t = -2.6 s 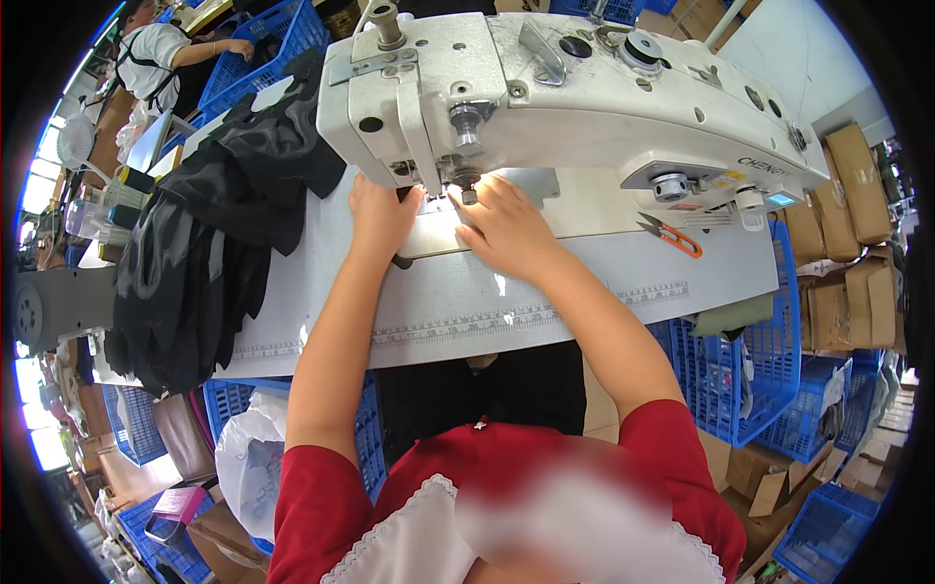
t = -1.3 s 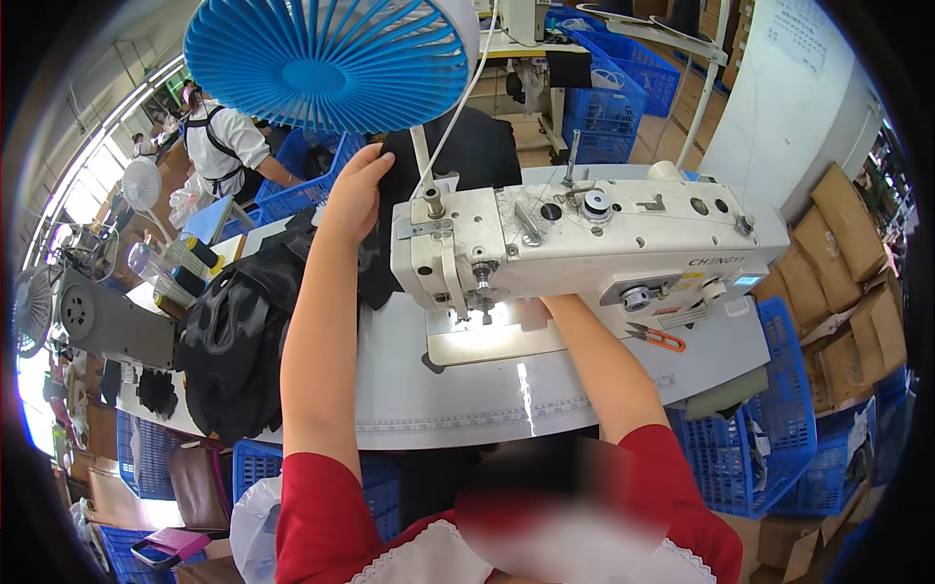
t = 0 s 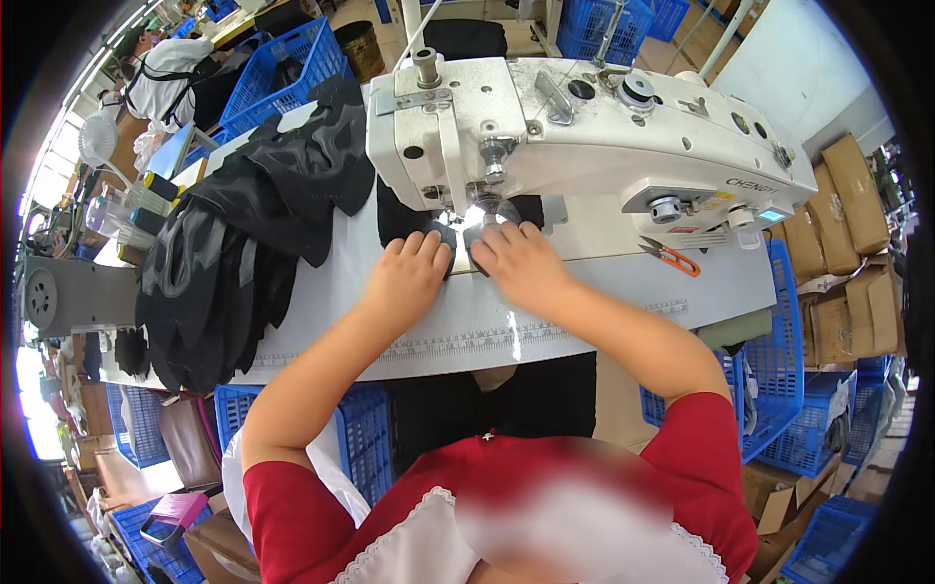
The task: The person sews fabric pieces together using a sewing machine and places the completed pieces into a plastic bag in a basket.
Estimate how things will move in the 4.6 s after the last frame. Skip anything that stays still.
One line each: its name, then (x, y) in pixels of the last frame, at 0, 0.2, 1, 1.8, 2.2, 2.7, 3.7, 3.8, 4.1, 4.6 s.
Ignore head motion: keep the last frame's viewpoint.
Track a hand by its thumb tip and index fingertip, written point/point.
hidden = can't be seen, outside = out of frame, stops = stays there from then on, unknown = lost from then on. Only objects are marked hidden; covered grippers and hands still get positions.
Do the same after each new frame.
left hand: (435, 269)/(438, 256) (434, 275)/(442, 253) (438, 270)/(443, 247) (434, 263)/(445, 239) (435, 261)/(447, 238) (442, 256)/(447, 247) (435, 229)/(433, 223) (435, 227)/(432, 222) (432, 221)/(437, 214) (431, 222)/(425, 220)
right hand: (494, 261)/(486, 246) (491, 267)/(482, 253) (489, 260)/(484, 250) (491, 251)/(476, 240) (490, 251)/(478, 240) (494, 251)/(476, 237) (496, 247)/(482, 235) (495, 247)/(482, 234) (494, 243)/(481, 224) (494, 241)/(481, 220)

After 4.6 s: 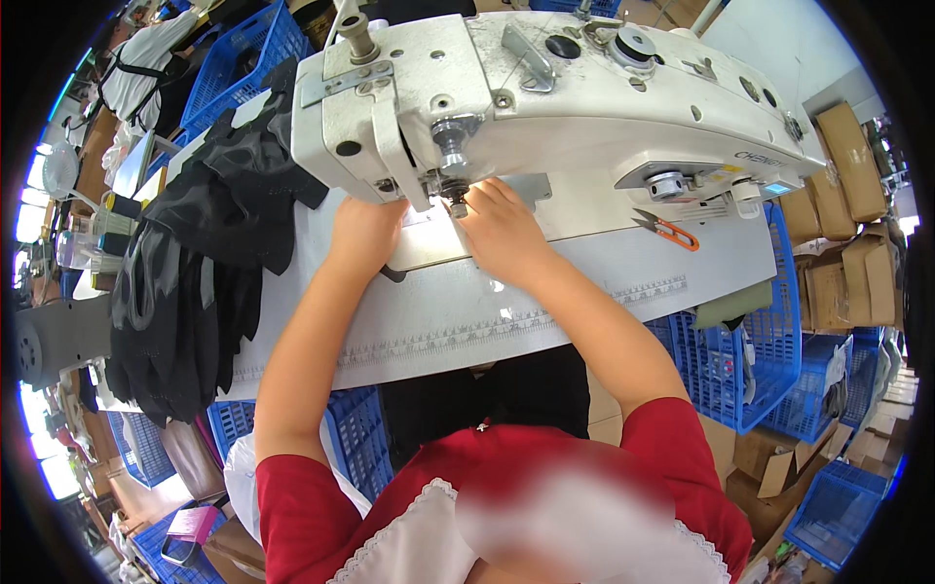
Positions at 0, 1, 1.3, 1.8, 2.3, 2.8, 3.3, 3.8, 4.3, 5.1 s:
black fabric piece: hidden (282, 203) (371, 388) (281, 480) hidden hidden hidden hidden hidden hidden
black fabric piece: (241, 182) (241, 182) (241, 182) (241, 182) (241, 182) (241, 182) (267, 154) (277, 123) (283, 108) (409, 199)
left hand: (400, 207)/(394, 206) (390, 276)/(388, 264) (391, 418)/(383, 397) (292, 466)/(292, 464) (311, 471)/(314, 471) (239, 196)/(214, 181) (252, 176)/(225, 173) (268, 116)/(260, 118) (322, 120)/(312, 122) (391, 175)/(387, 155)
right hand: (471, 222)/(455, 201) (471, 220)/(471, 216) (484, 213)/(464, 194) (491, 203)/(471, 183) (492, 217)/(469, 195) (478, 216)/(462, 196) (465, 217)/(457, 202) (468, 221)/(459, 206) (456, 187)/(452, 173) (473, 203)/(475, 196)

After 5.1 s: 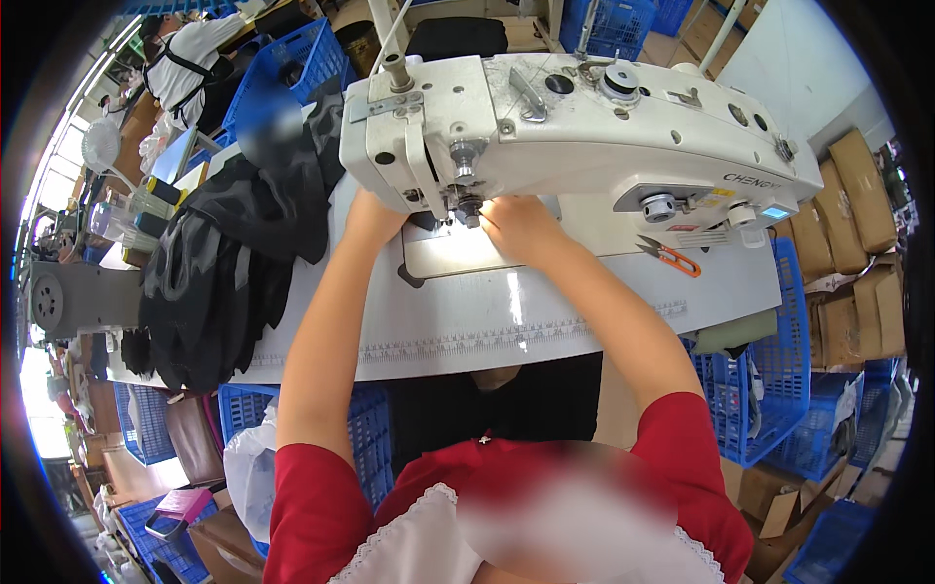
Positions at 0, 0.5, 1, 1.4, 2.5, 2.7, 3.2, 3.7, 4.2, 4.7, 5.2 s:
black fabric piece: (431, 219) (441, 231) (434, 229) (433, 228) (436, 228) (435, 226) (435, 217) hidden hidden hidden (355, 107)
left hand: (416, 196)/(413, 177) (429, 244)/(418, 229) (428, 232)/(421, 213) (429, 229)/(422, 213) (432, 230)/(423, 214) (432, 230)/(424, 212) (427, 219)/(421, 201) (423, 214)/(418, 197) (420, 211)/(413, 197) (414, 206)/(412, 191) (378, 114)/(373, 111)
right hand: (489, 225)/(491, 220) (489, 252)/(479, 240) (482, 248)/(478, 232) (481, 247)/(480, 236) (475, 255)/(477, 244) (476, 256)/(478, 242) (472, 255)/(473, 231) (468, 254)/(470, 224) (470, 253)/(468, 220) (469, 253)/(466, 221) (470, 250)/(483, 226)

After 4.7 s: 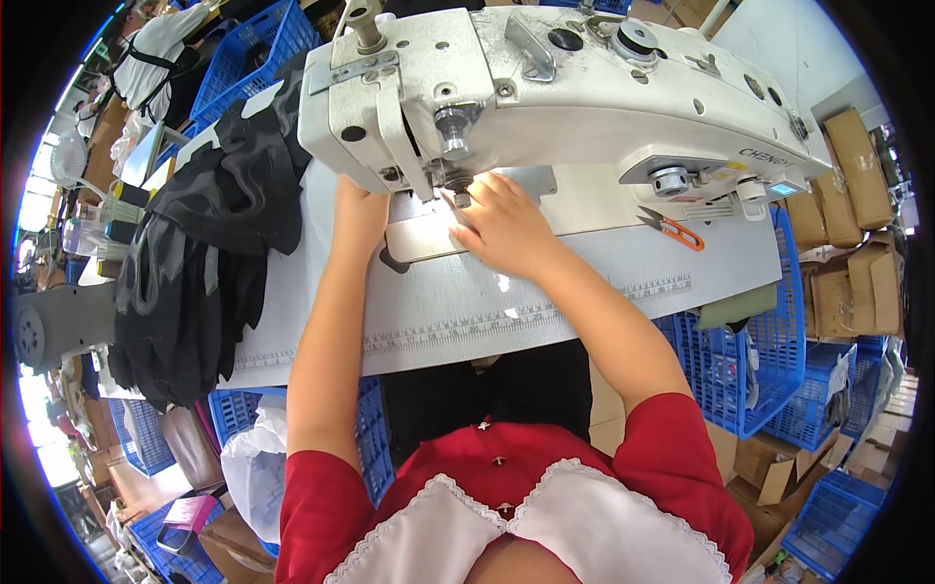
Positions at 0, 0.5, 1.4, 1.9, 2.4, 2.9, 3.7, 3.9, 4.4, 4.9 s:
black fabric piece: hidden (327, 80) (352, 125) (421, 221) (424, 197) (427, 204) (421, 203) stops
left hand: (397, 182)/(394, 166) (353, 85)/(347, 82) (340, 127)/(324, 96) (373, 262)/(399, 232) (405, 259)/(418, 230) (414, 259)/(427, 233) (415, 247)/(427, 221) (415, 247)/(427, 221) (419, 244)/(425, 221) (422, 242)/(425, 222)
right hand: (460, 231)/(455, 195) (460, 227)/(473, 201) (510, 125)/(509, 118) (510, 214)/(490, 203) (480, 236)/(476, 227) (472, 246)/(460, 234) (469, 230)/(460, 224) stops

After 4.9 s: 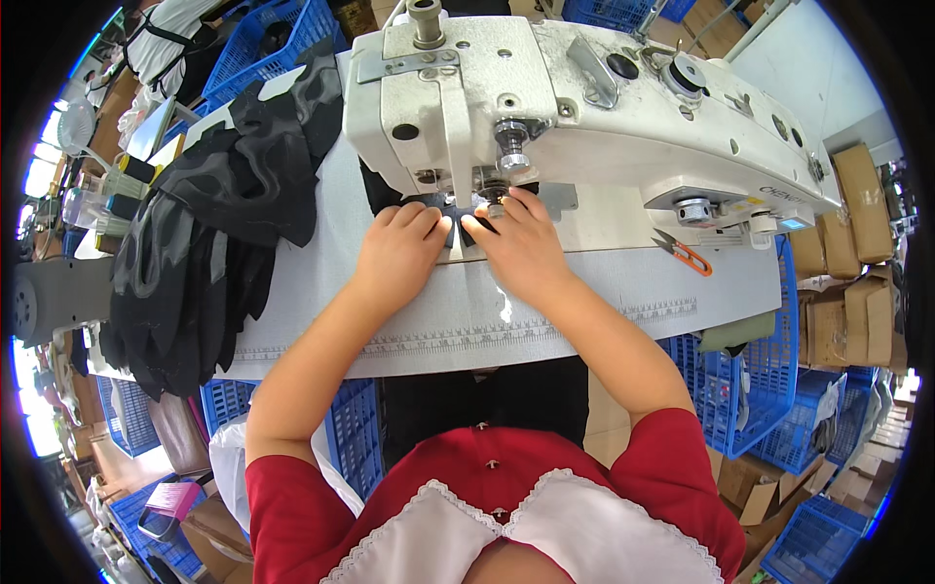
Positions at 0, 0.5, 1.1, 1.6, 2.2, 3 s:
black fabric piece: (435, 201) (427, 197) (403, 183) hidden hidden (293, 181)
left hand: (436, 244)/(441, 225) (434, 231)/(438, 221) (426, 219)/(430, 205) (420, 211)/(424, 203) (417, 213)/(420, 206) (397, 280)/(393, 265)
right hand: (485, 238)/(473, 225) (490, 233)/(474, 222) (488, 228)/(482, 223) (487, 225)/(479, 217) (487, 224)/(472, 202) (488, 222)/(476, 203)

